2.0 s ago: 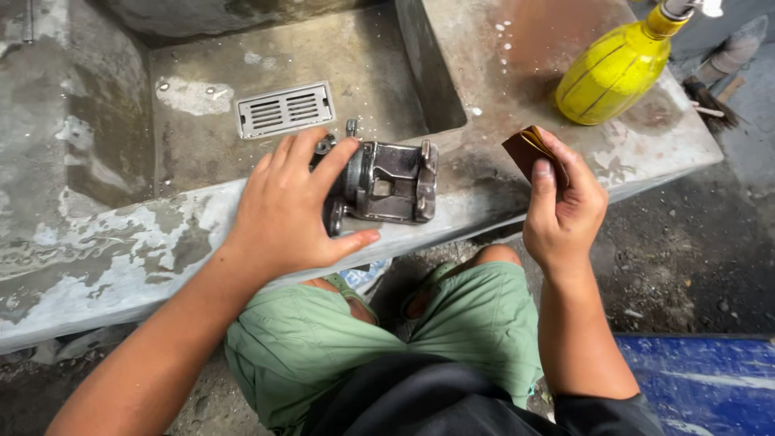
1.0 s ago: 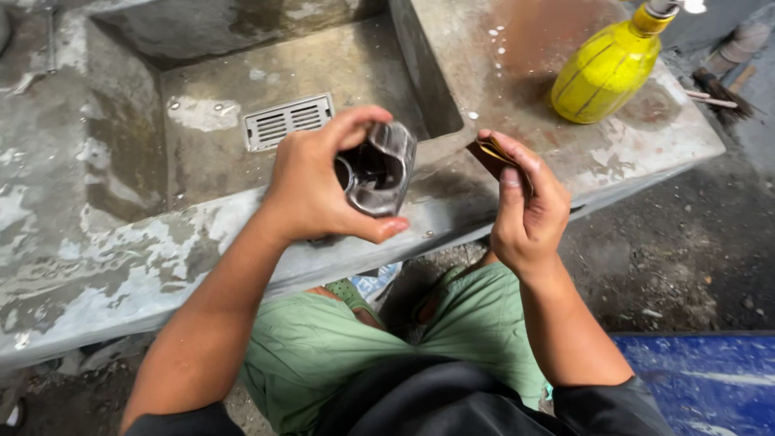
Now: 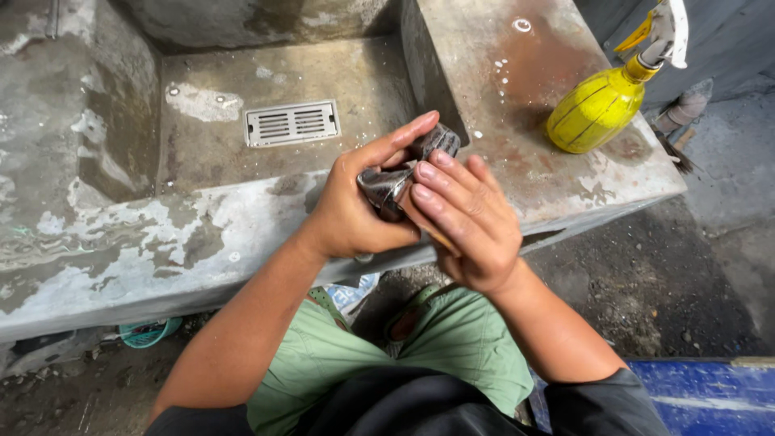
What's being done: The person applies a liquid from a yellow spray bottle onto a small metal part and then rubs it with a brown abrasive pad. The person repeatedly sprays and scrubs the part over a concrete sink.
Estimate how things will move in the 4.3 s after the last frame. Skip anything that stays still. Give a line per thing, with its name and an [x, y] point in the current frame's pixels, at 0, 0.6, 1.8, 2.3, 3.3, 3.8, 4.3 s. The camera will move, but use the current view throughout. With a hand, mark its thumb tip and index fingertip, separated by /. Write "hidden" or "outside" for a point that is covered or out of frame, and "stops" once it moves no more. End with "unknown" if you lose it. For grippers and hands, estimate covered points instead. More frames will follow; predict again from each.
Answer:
dark metal brake caliper: [402, 179] [395, 191] [409, 190] [406, 190] [399, 197] [399, 201] [407, 204]
folded brown sandpaper: [420, 217] [418, 189] [417, 247] [407, 247] [412, 223] [421, 211] [437, 181]
left hand: [421, 222]/[429, 117] [412, 227]/[425, 122] [441, 245]/[433, 131] [436, 248]/[429, 136] [423, 238]/[425, 135] [429, 240]/[417, 140] [426, 235]/[429, 135]
right hand: [436, 196]/[428, 172] [426, 206]/[417, 188] [461, 222]/[432, 202] [458, 222]/[430, 206] [459, 219]/[429, 200] [458, 218]/[437, 194] [470, 217]/[447, 192]

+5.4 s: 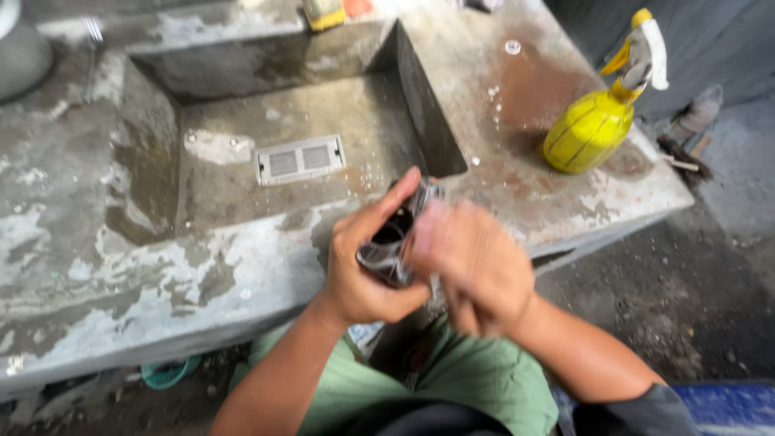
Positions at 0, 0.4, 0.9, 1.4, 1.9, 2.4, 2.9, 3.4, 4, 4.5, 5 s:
folded brown sandpaper: [413, 257] [423, 248] [422, 253] [420, 258] [430, 246] [431, 241] [432, 230] [426, 233] [422, 252] [423, 237] [421, 259]
left hand: [420, 274]/[413, 179] [421, 266]/[416, 173] [436, 273]/[416, 178] [419, 270]/[417, 175] [419, 271]/[423, 176] [415, 270]/[418, 178] [415, 269]/[417, 175] [412, 271]/[414, 177] [412, 271]/[416, 176] [414, 266]/[415, 176] [423, 275]/[422, 174]
right hand: [452, 257]/[427, 237] [458, 270]/[430, 251] [452, 278]/[426, 268] [462, 260]/[432, 251] [468, 259]/[442, 252] [470, 253]/[446, 246] [468, 251]/[444, 242] [466, 251]/[436, 248] [466, 254]/[441, 242] [462, 251]/[437, 233] [458, 259]/[439, 244]

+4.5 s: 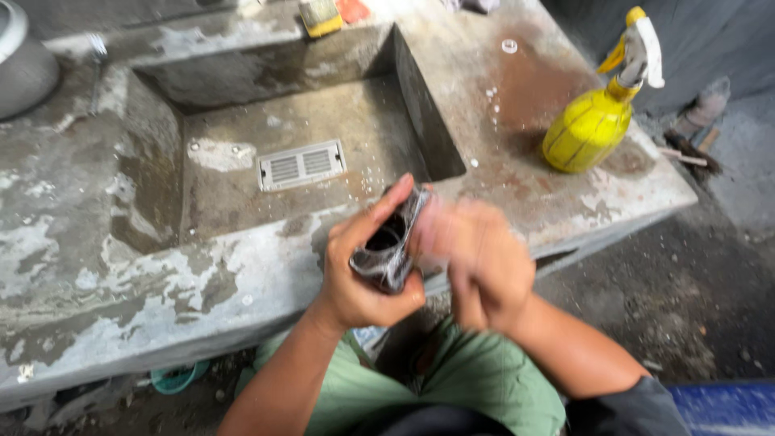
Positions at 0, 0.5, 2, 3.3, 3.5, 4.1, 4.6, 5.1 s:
folded brown sandpaper: [415, 242] [414, 264] [397, 300] [412, 231] [411, 228] [409, 217] [420, 213] [424, 214]
left hand: [409, 271]/[406, 182] [417, 280]/[413, 180] [431, 279]/[399, 180] [406, 265]/[397, 176] [415, 264]/[398, 177] [408, 266]/[394, 172] [414, 270]/[396, 179] [417, 265]/[406, 176]
right hand: [454, 256]/[429, 238] [451, 263]/[432, 249] [428, 288]/[416, 276] [443, 256]/[431, 256] [426, 271]/[411, 263] [434, 245]/[419, 236] [451, 238]/[437, 232] [453, 253]/[434, 242]

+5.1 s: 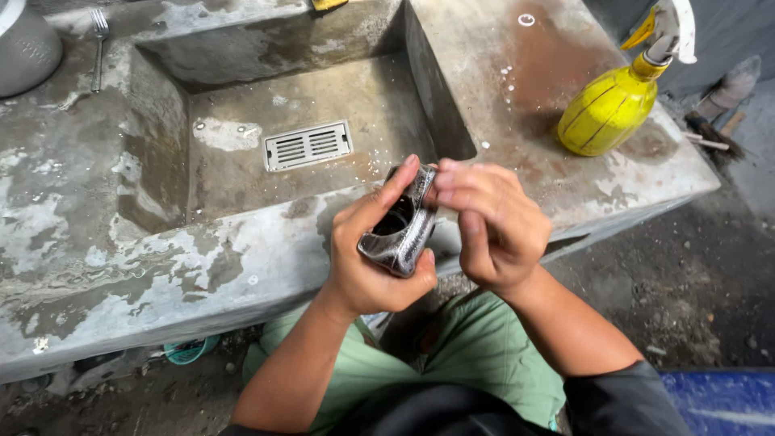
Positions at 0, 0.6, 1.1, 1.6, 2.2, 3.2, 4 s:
folded brown sandpaper: [431, 195] [416, 239] [416, 195] [424, 195] [405, 219] [422, 189] [420, 184]
right hand: [460, 237]/[441, 224] [447, 240]/[433, 230] [442, 224]/[427, 216] [446, 225]/[429, 218] [436, 227]/[420, 214] [446, 225]/[431, 220] [447, 222]/[433, 213]

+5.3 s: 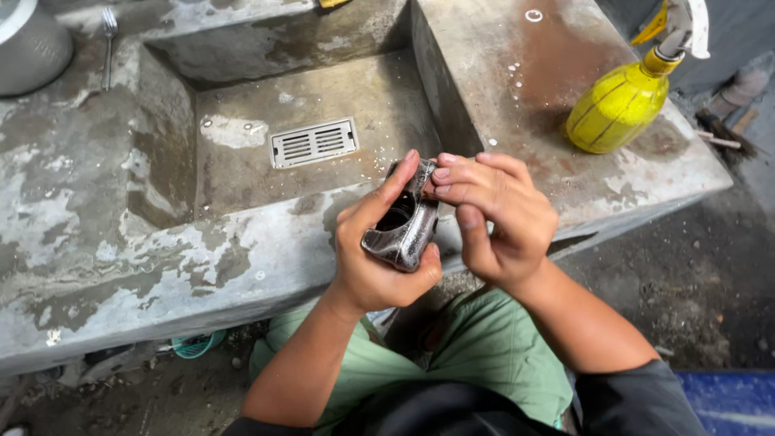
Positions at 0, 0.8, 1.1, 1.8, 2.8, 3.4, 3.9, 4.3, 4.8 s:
folded brown sandpaper: [430, 189] [425, 197] [420, 198] hidden [405, 281] [426, 202] [420, 211] [405, 271] [409, 264]
left hand: [425, 243]/[409, 146] [420, 249]/[407, 158] [421, 248]/[406, 151] [426, 257]/[412, 153] [438, 271]/[405, 162] [426, 251]/[412, 157] [420, 252]/[413, 157] [435, 253]/[413, 154] [433, 244]/[410, 154]
right hand: [456, 224]/[436, 215] [452, 223]/[440, 229] [451, 227]/[433, 222] [441, 250]/[426, 242] [442, 252]/[424, 241] [461, 231]/[441, 224] [443, 224]/[425, 209] [456, 250]/[441, 247] [451, 243]/[437, 239]

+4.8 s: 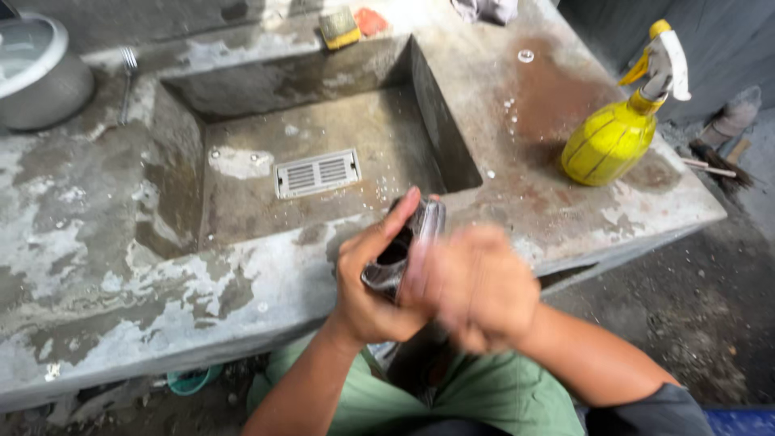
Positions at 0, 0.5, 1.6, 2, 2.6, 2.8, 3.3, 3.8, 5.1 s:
dark metal brake caliper: [400, 251] [398, 257] [400, 262] [413, 251] [427, 255] [414, 264] [406, 259] [421, 250] [415, 265]
folded brown sandpaper: [411, 297] [417, 269] [425, 255] [410, 334] [425, 335] [438, 258] [433, 235] [413, 342] [441, 267]
left hand: [434, 277]/[411, 192] [428, 286]/[414, 190] [429, 283]/[424, 189] [437, 306]/[418, 207] [453, 321]/[440, 211] [435, 288]/[435, 198] [427, 282]/[425, 190] [439, 302]/[432, 202] [443, 287]/[447, 191]
right hand: [452, 276]/[438, 272] [453, 264]/[436, 256] [460, 271]/[441, 261] [438, 317]/[416, 301] [458, 317]/[440, 299] [476, 295]/[453, 268] [443, 252]/[424, 236] [447, 334]/[422, 309] [469, 295]/[447, 273]

